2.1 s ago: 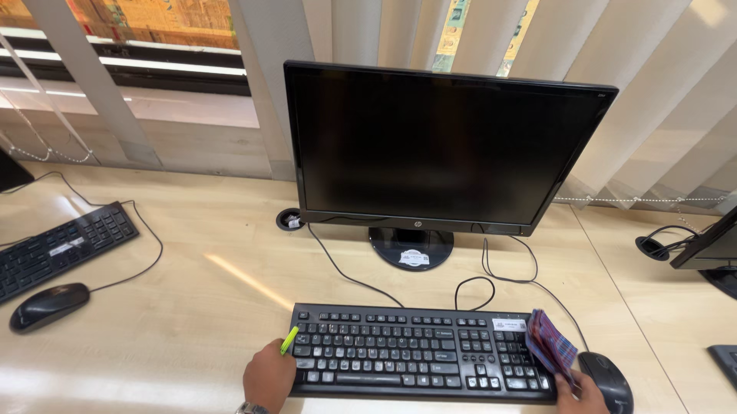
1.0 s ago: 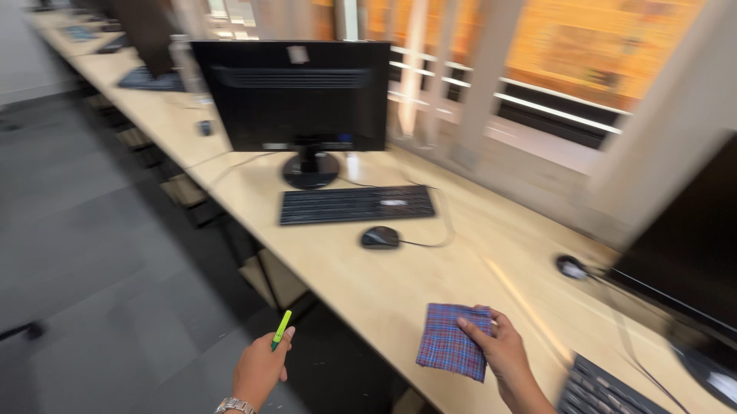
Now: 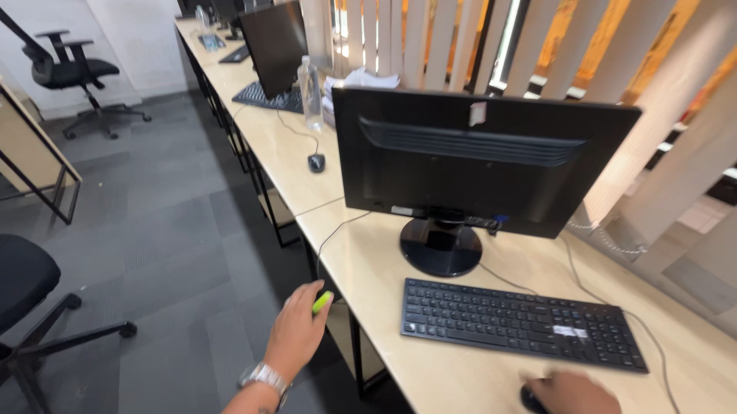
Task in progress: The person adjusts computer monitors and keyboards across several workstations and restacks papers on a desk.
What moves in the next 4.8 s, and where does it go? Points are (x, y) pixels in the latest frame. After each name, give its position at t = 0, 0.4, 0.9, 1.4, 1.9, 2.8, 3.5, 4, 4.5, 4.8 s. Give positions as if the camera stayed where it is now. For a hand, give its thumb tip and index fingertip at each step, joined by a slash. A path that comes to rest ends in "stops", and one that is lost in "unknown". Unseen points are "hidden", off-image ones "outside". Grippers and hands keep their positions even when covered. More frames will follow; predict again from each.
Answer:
green pen with neon cap: (320, 304) (330, 254) (326, 192) (364, 194) (377, 176) (407, 125) (449, 154) (440, 134) (438, 133) (456, 129)
black HP monitor: (466, 163) (466, 163) (466, 163) (441, 159) (444, 173) (466, 190) (466, 199) (452, 199) (456, 193) (463, 188)
slim black keyboard: (521, 324) (514, 318) (516, 334) stops
left hand: (329, 299)/(319, 284) (323, 259)/(329, 242) (327, 196)/(328, 186) (370, 184)/(364, 156) (381, 171)/(362, 144) (412, 128)/(400, 122) (451, 152)/(449, 147) (443, 140)/(442, 152) (444, 134)/(441, 149) (455, 135)/(454, 146)
right hand: (526, 369)/(550, 365) (435, 335)/(452, 324) (401, 307)/(424, 280) (502, 241)/(533, 244) (620, 114)/(614, 129) (574, 184)/(584, 212) (520, 194)/(522, 229) (444, 186)/(444, 218) (460, 195)/(479, 193) (462, 195)/(492, 179)

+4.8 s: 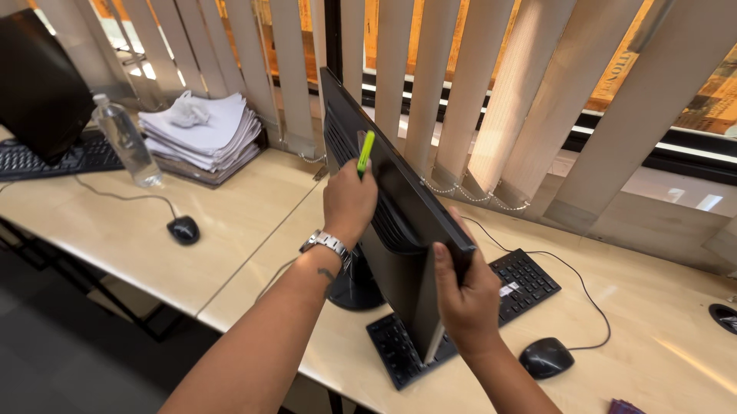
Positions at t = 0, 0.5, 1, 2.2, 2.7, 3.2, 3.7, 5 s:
green pen with neon cap: (364, 155) (385, 130) (395, 139) (290, 146) (282, 141) (280, 145) (270, 135) (313, 218)
black HP monitor: (389, 213) (365, 195) (356, 190) (307, 204) (300, 212) (295, 216) (315, 202) (331, 171)
left hand: (369, 163)/(366, 173) (403, 153)/(378, 175) (383, 146)/(377, 149) (286, 176)/(267, 146) (286, 153)/(258, 146) (281, 137)/(257, 151) (280, 131)/(251, 135) (302, 214)/(304, 186)
right hand: (437, 249)/(454, 216) (408, 250)/(424, 211) (392, 258)/(410, 215) (180, 344)/(197, 242) (299, 342)/(311, 293) (352, 203)/(369, 147) (342, 138)/(356, 109) (394, 227)/(413, 190)

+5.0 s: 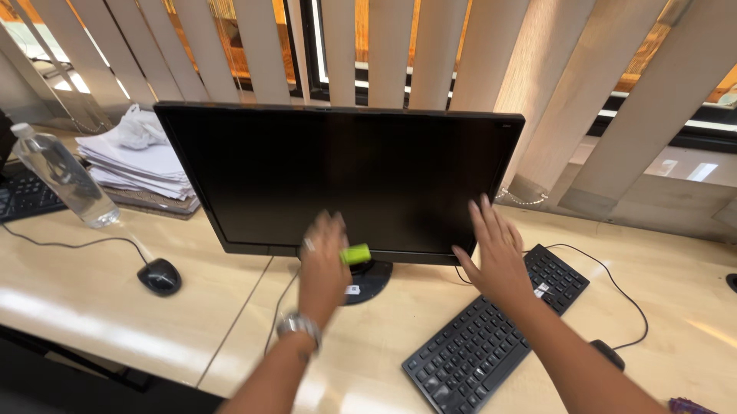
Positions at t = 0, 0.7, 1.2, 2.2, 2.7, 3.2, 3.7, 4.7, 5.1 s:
green pen with neon cap: (354, 254) (393, 374) (349, 356) (311, 312) (329, 321) (332, 327) (325, 338) (300, 337) (192, 227)
slim black keyboard: (495, 334) (488, 327) (475, 330) (434, 358) (447, 361) (437, 359) (444, 360) (354, 356) (354, 356)
black wired mouse: (608, 354) (608, 354) (608, 354) (589, 351) (605, 362) (613, 397) (622, 406) hidden hidden
left hand: (339, 250)/(336, 216) (400, 375)/(392, 392) (358, 354)/(356, 381) (314, 315)/(308, 323) (325, 331)/(310, 310) (326, 333)/(317, 308) (319, 346)/(311, 317) (306, 339)/(297, 328) (196, 231)/(185, 215)
right hand: (455, 249)/(474, 203) (564, 279)/(586, 274) (544, 283)/(554, 289) (577, 346)/(589, 362) (583, 355)/(653, 355) (589, 404)/(663, 393) (596, 411)/(670, 405) (403, 330)/(426, 276) (415, 232)/(489, 192)

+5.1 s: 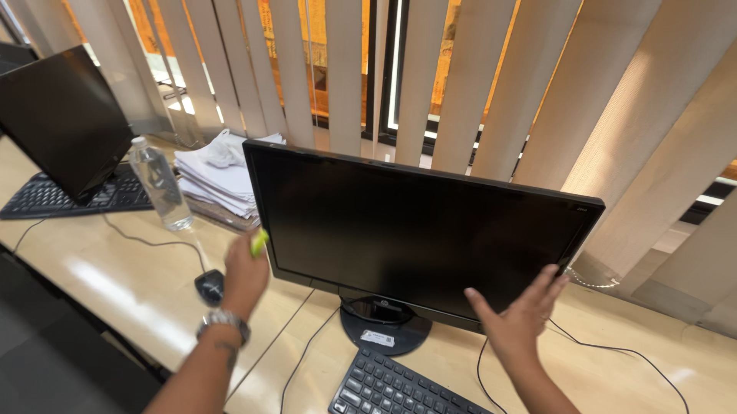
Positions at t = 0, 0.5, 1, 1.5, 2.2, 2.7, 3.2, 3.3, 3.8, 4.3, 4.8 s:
green pen with neon cap: (258, 243) (247, 167) (241, 202) (237, 260) (375, 402) outside outside (462, 407) (352, 166) (333, 135) (321, 184)
black HP monitor: (409, 238) (390, 235) (363, 242) (345, 247) (391, 256) (428, 279) (453, 276) (460, 277) (485, 263) (483, 238) (466, 238)
left hand: (260, 247)/(255, 231) (261, 170)/(261, 162) (243, 207)/(241, 198) (246, 255)/(239, 236) (388, 391)/(358, 373) outside/(454, 379) outside/(497, 398) outside/(473, 374) (379, 177)/(366, 164) (346, 125)/(342, 144) (341, 177)/(325, 186)
right hand: (469, 291)/(557, 266) (391, 259)/(468, 244) (428, 204)/(455, 230) (413, 170)/(439, 192) (393, 195)/(405, 218) (440, 260)/(453, 233) (483, 262)/(483, 228) (495, 260)/(492, 224) (554, 256)/(537, 212) (595, 210)/(562, 188) (575, 183)/(557, 173)

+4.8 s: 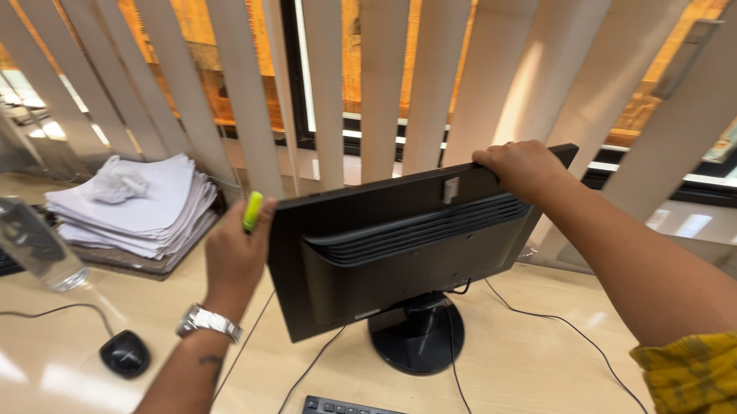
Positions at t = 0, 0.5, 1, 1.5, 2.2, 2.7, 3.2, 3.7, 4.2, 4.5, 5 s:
green pen with neon cap: (251, 214) (298, 261) (325, 267) (343, 260) (447, 326) outside (473, 194) (496, 178) (473, 172) (464, 165) (473, 160)
black HP monitor: (412, 244) (415, 248) (413, 247) (413, 253) (454, 245) (494, 296) (519, 317) (520, 307) (498, 248) (487, 239) (482, 223)
left hand: (272, 203)/(256, 214) (320, 247)/(301, 263) (344, 257)/(321, 269) (354, 262)/(327, 258) (461, 338)/(427, 322) outside/(611, 401) (451, 215)/(476, 176) (469, 219)/(477, 189) (460, 208)/(451, 181) (453, 203)/(442, 178) (463, 190)/(455, 173)
right hand: (502, 173)/(484, 165) (494, 166)/(481, 139) (474, 187)/(479, 150) (370, 203)/(451, 184) (449, 240)/(460, 218) (565, 291)/(534, 219) (567, 279)/(565, 227) (538, 299)/(561, 224) (546, 235)/(577, 203) (537, 218)/(562, 185) (536, 203)/(557, 169)

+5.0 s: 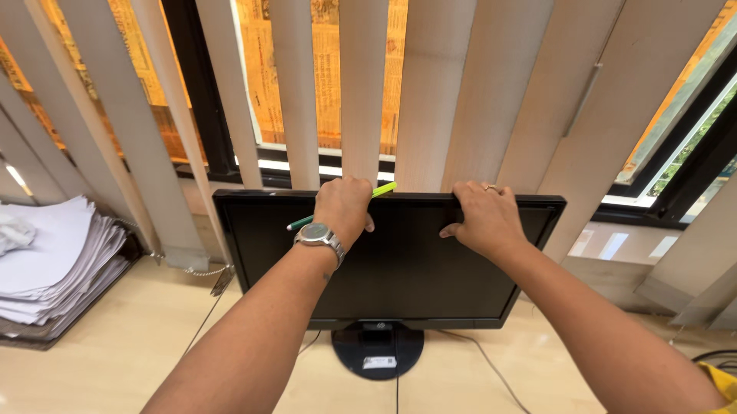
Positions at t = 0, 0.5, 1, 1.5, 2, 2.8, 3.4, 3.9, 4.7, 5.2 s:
green pen with neon cap: (375, 192) (374, 198) outside outside outside outside outside (142, 383) (240, 394) outside
thin black cable: (311, 342) (311, 342) (311, 342) outside outside outside (130, 374) (211, 379) (261, 376) (235, 390)
left hand: (367, 225)/(357, 206) (363, 216)/(355, 200) outside outside outside outside outside (171, 386)/(157, 405) (235, 413)/(228, 396) outside
right hand: (440, 235)/(458, 199) (444, 239)/(459, 201) (370, 290)/(374, 231) outside outside outside outside outside outside (390, 366)/(394, 367)

